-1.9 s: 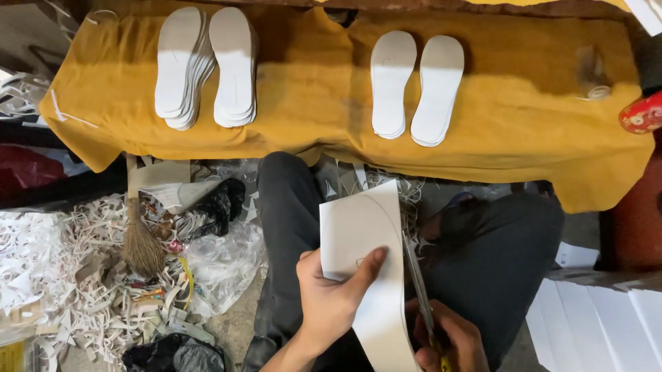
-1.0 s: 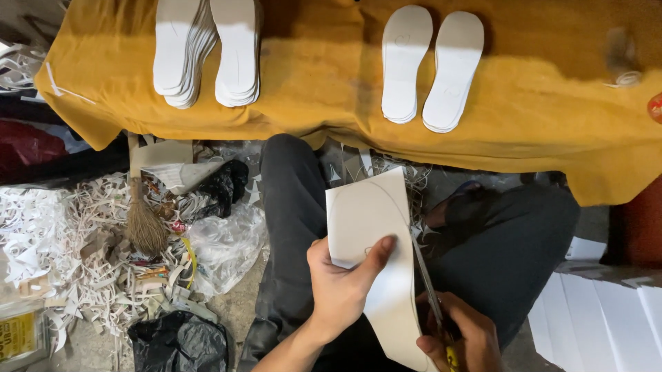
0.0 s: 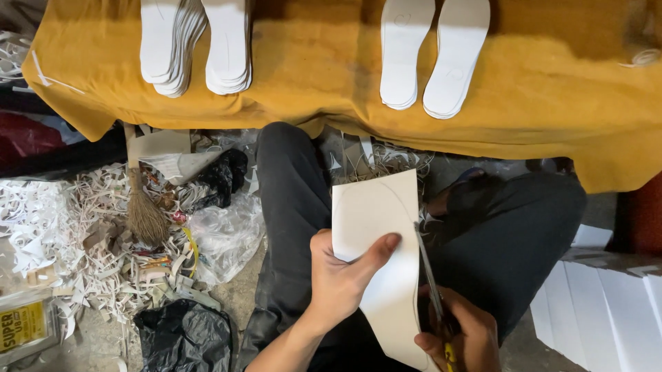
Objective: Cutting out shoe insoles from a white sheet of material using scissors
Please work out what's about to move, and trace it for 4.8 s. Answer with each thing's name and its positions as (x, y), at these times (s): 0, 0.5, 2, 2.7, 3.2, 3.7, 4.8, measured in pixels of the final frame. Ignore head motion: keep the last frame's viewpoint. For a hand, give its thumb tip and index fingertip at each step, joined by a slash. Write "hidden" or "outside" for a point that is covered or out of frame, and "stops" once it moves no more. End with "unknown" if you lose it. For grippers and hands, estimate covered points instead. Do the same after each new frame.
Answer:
white insole sheet with traced outline: (384, 271) (387, 268) (385, 273) (377, 280) (378, 279) (371, 281) (351, 270)
scissors with red and yellow handles: (435, 299) (436, 298) (432, 293) (436, 292) (438, 294) (436, 298) (438, 280)
left hand: (395, 239)/(378, 267) (393, 237)/(360, 270) (397, 235)/(365, 260) (398, 242)/(341, 261) (400, 246)/(354, 266) (398, 251)/(339, 258) (334, 275)/(372, 286)
right hand: (420, 338)/(423, 294) (419, 330)/(422, 302) (413, 320)/(418, 296) (414, 321)/(424, 291) (415, 320)/(428, 295) (415, 326)/(428, 298) (410, 300)/(424, 273)

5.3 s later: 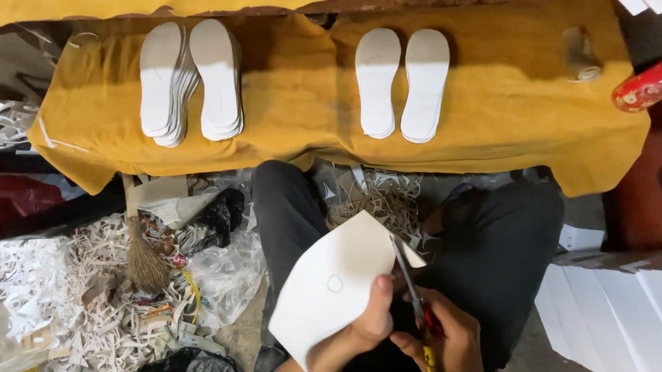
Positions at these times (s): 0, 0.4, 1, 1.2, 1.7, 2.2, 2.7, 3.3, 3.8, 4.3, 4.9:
white insole sheet with traced outline: (328, 291) (325, 296) (326, 295) (326, 293) (322, 284) (320, 278) (319, 281) (320, 269) (319, 269) (320, 255) (316, 245)
scissors with red and yellow handles: (416, 303) (414, 306) (414, 305) (417, 303) (421, 305) (420, 312) (420, 310) (424, 310) (425, 309) (428, 310) (430, 312)
left hand: (387, 295)/(401, 311) (381, 262)/(395, 296) (383, 265)/(395, 301) (380, 264)/(398, 298) (382, 257)/(398, 291) (373, 263)/(398, 287) (378, 264)/(396, 293) (387, 257)/(393, 290) (385, 261)/(397, 282) (383, 260)/(395, 274) (384, 264)/(391, 278)
right hand: (394, 335)/(405, 298) (396, 342)/(399, 298) (393, 344)/(400, 291) (400, 343)/(402, 298) (403, 341)/(409, 302) (400, 344)/(410, 312) (403, 344)/(410, 306) (405, 341)/(412, 308) (410, 348)/(412, 304) (410, 342)/(419, 311) (414, 343)/(424, 312)

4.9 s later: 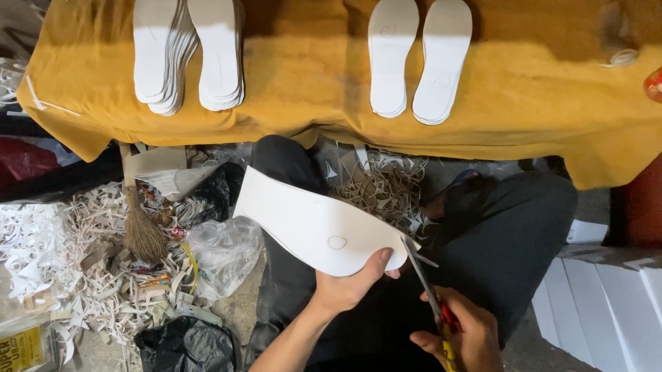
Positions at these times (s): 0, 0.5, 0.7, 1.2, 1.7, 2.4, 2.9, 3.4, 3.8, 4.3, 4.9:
white insole sheet with traced outline: (319, 227) (325, 222) (328, 217) (333, 214) (337, 210) (351, 208) (356, 209) (359, 207) (392, 219) (362, 225) (350, 224)
scissors with red and yellow handles: (431, 300) (434, 299) (436, 299) (437, 301) (438, 302) (439, 303) (442, 301) (445, 299) (457, 272) (430, 290) (425, 310)
left hand: (391, 251)/(396, 265) (395, 260)/(400, 261) (396, 259)/(398, 254) (391, 249)/(383, 232) (392, 249)/(385, 232) (399, 250)/(391, 227) (403, 255)/(397, 231) (403, 255)/(396, 225) (412, 297)/(416, 265) (375, 248)/(374, 227) (369, 252)/(352, 223)
right hand: (413, 330)/(424, 299) (414, 329)/(426, 301) (414, 329)/(429, 299) (414, 330)/(427, 294) (416, 327)/(430, 295) (416, 322)/(433, 301) (416, 321)/(433, 295) (420, 319)/(437, 301) (435, 285)/(431, 273) (416, 301)/(404, 298) (418, 337)/(411, 313)

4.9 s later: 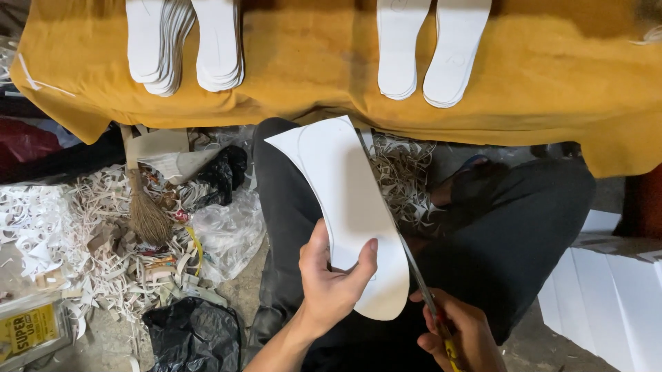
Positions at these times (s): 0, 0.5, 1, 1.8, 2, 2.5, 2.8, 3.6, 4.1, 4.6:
white insole sheet with traced outline: (352, 214) (352, 214) (351, 212) (358, 214) (355, 213) (357, 217) (363, 222) (367, 230) (368, 233) (375, 245)
left hand: (372, 243)/(354, 212) (370, 240)/(354, 208) (368, 237)/(354, 211) (375, 240)/(361, 212) (374, 238)/(361, 214) (374, 240)/(357, 209) (381, 245)/(365, 208) (382, 245)/(355, 276) (381, 245)/(358, 276) (388, 257)/(370, 285)
right hand: (420, 329)/(414, 303) (417, 330)/(417, 312) (429, 328)/(417, 299) (423, 334)/(413, 305) (422, 334)/(415, 306) (410, 329)/(421, 314) (411, 334)/(417, 312) (404, 338)/(417, 304) (407, 338)/(413, 304) (408, 335)/(412, 290)

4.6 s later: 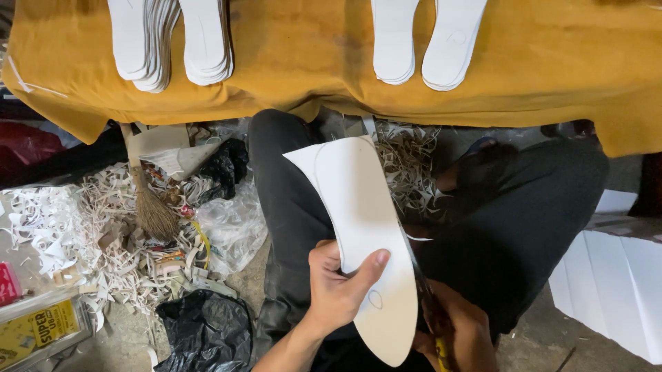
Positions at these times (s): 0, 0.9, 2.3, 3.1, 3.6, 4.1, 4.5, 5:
white insole sheet with traced outline: (370, 241) (384, 257) (377, 264) (373, 257) (374, 261) (375, 268) (370, 266) (366, 268)
scissors with red and yellow handles: (428, 303) (433, 301) (443, 298) (443, 298) (451, 296) (455, 300) (461, 299) (464, 301)
left hand: (384, 253)/(367, 281) (395, 227)/(360, 262) (384, 253)/(394, 251) (390, 243)/(386, 274) (397, 250)/(400, 277) (397, 255)/(381, 286) (395, 252)/(383, 274) (392, 255)/(359, 270)
right hand: (411, 328)/(414, 282) (423, 308)/(415, 297) (421, 330)/(426, 280) (412, 319)/(430, 286) (423, 321)/(442, 285) (427, 321)/(445, 286) (436, 328)/(455, 283) (439, 330)/(456, 284)

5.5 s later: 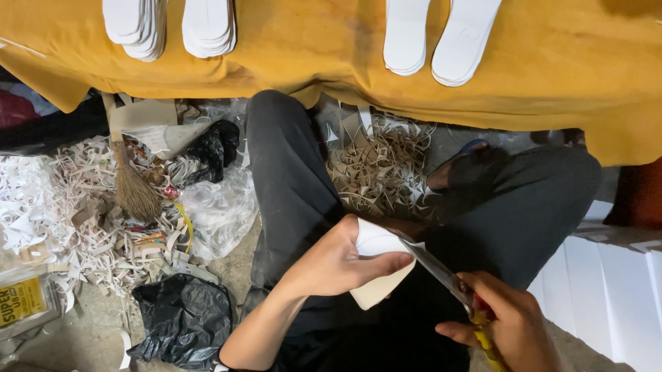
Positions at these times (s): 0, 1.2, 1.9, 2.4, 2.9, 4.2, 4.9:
white insole sheet with traced outline: (381, 263) (341, 286) (338, 243) (344, 242) (336, 235) (336, 228) (340, 222)
scissors with red and yellow handles: (463, 297) (485, 243) (419, 289) (424, 291) (423, 286) (441, 286) (448, 284)
left hand: (411, 256)/(423, 240) (323, 270)/(329, 240) (404, 234)/(410, 247) (408, 227)/(414, 251) (402, 220)/(411, 252) (408, 224)/(409, 260) (411, 231)/(406, 263)
right hand: (439, 330)/(456, 283) (455, 241)/(439, 251) (394, 305)/(402, 279) (404, 309)/(404, 285) (397, 304)/(408, 276) (409, 304)/(433, 273) (420, 302)/(441, 270)

